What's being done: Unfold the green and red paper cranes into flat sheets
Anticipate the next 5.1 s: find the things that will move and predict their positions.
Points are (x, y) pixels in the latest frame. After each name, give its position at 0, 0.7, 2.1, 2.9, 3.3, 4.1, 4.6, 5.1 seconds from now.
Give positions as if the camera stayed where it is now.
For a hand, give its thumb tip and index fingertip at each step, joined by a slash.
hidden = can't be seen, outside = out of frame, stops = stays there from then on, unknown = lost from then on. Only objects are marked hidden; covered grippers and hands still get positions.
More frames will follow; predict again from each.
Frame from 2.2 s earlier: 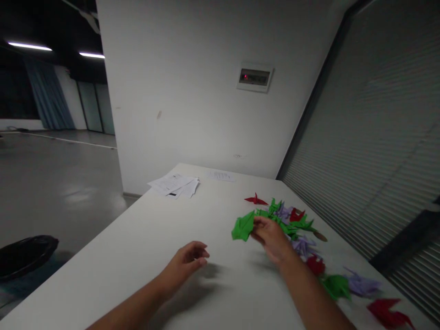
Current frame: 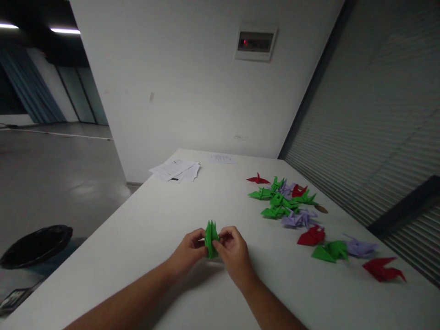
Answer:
green paper crane: (211, 240) (213, 240) (209, 241) (210, 236) (213, 241) (212, 248) (214, 246) (208, 249)
left hand: (216, 249)/(215, 242) (215, 245)/(213, 242) (204, 237)/(201, 231) (205, 231)/(199, 235) (209, 241)/(204, 239) (207, 247)/(207, 246) (208, 238)/(201, 239) (208, 237)/(201, 237)
right hand: (214, 239)/(220, 237) (209, 253)/(215, 232) (211, 252)/(209, 247) (216, 240)/(214, 242) (215, 247)/(217, 236) (214, 247)/(217, 244) (218, 235)/(223, 238) (215, 244)/(217, 244)

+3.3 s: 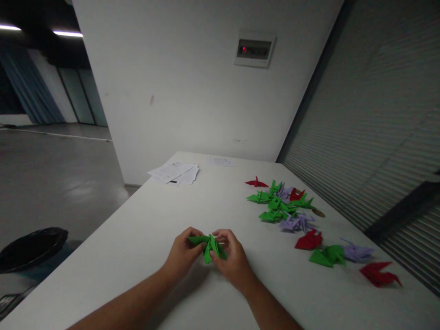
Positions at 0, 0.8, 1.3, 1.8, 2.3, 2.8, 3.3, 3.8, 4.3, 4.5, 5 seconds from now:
green paper crane: (210, 245) (209, 251) (211, 250) (205, 252) (206, 245) (209, 244) (209, 242) (208, 242) (213, 238) (218, 245) (214, 259)
left hand: (207, 244)/(201, 243) (204, 250)/(204, 249) (205, 242)/(198, 242) (206, 241)/(199, 240) (202, 234)/(197, 236) (210, 242)/(205, 241) (205, 241)/(200, 235) (205, 238)/(197, 239) (205, 238)/(196, 237) (209, 250)/(204, 246) (210, 253)/(204, 257)
right hand: (213, 251)/(214, 239) (211, 251)/(214, 248) (216, 238)/(221, 241) (213, 248)/(215, 248) (215, 243)/(214, 255) (219, 246)/(216, 253) (217, 247)/(211, 247) (215, 243)/(212, 244) (222, 236)/(220, 238) (220, 236)/(219, 240) (213, 241)/(213, 240)

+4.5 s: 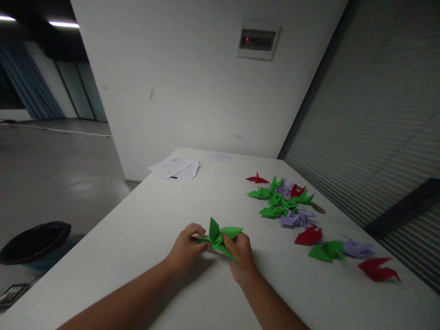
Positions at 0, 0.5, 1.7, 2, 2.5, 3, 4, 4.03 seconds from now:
green paper crane: (219, 240) (214, 254) (207, 253) (211, 250) (209, 246) (204, 247) (213, 254) (212, 254)
left hand: (210, 245)/(205, 240) (210, 248)/(204, 251) (214, 251)/(210, 247) (215, 249)/(215, 249) (216, 255)/(212, 244) (212, 253)/(207, 241) (213, 273)/(206, 249) (213, 274)/(206, 250)
right hand: (220, 231)/(220, 235) (213, 236)/(214, 235) (209, 254)/(209, 249) (211, 246)/(210, 248) (209, 253)/(214, 240) (209, 255)/(214, 240) (210, 244)/(210, 247) (209, 245)/(210, 248)

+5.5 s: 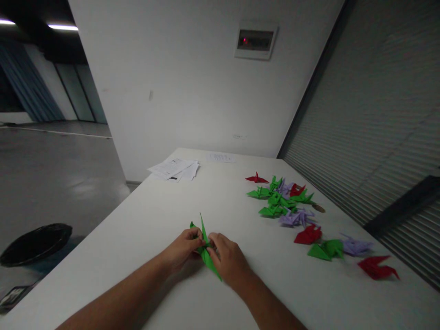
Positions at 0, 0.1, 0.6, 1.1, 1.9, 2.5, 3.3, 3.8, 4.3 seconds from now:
green paper crane: (206, 249) (205, 250) (209, 244) (207, 236) (208, 239) (210, 243) (208, 239) (201, 248) (196, 249)
left hand: (208, 242)/(200, 242) (208, 245)/(200, 243) (207, 252)/(206, 238) (204, 245)/(208, 230) (207, 247)/(211, 234) (204, 246)/(211, 234) (204, 236)/(201, 222) (206, 243)/(198, 244) (203, 238)/(194, 239)
right hand: (212, 249)/(205, 242) (210, 250)/(202, 243) (215, 247)/(211, 242) (215, 243)/(209, 243) (216, 243)/(215, 249) (224, 242)/(221, 249) (217, 235)/(218, 239) (213, 247)/(211, 246) (208, 254)/(203, 256)

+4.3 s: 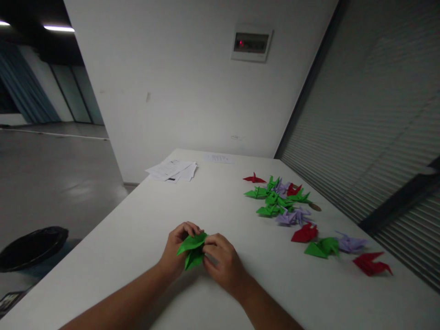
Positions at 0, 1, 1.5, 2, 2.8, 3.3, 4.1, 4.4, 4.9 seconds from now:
green paper crane: (194, 249) (201, 244) (203, 246) (197, 252) (199, 249) (209, 240) (204, 232) (207, 238) (205, 236)
left hand: (200, 238)/(192, 240) (198, 238)/(191, 241) (199, 260)/(205, 245) (190, 268)/(204, 241) (193, 243)/(201, 237) (198, 232)/(194, 235) (197, 238)/(201, 235) (197, 237)/(205, 230) (192, 225)/(186, 219)
right hand: (206, 254)/(200, 257) (208, 249)/(209, 253) (208, 247)/(210, 244) (205, 252)/(205, 243) (207, 250)/(207, 238) (216, 240)/(221, 244) (207, 239)/(212, 229) (203, 240)/(214, 227) (209, 242)/(215, 226)

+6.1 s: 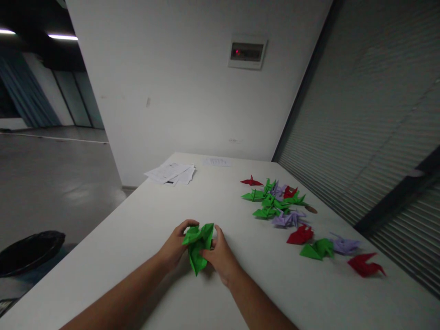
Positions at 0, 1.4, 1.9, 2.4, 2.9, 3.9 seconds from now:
green paper crane: (199, 245) (203, 242) (203, 249) (205, 247) (204, 234) (205, 240)
left hand: (201, 238)/(199, 226) (197, 238)/(193, 222) (190, 247)/(198, 224) (191, 241)/(192, 226) (195, 241)/(191, 228) (188, 240)/(183, 242)
right hand: (198, 250)/(214, 225) (212, 236)/(209, 242) (215, 236)/(212, 235) (220, 229)/(221, 236) (218, 234)/(222, 225) (221, 241)/(223, 238)

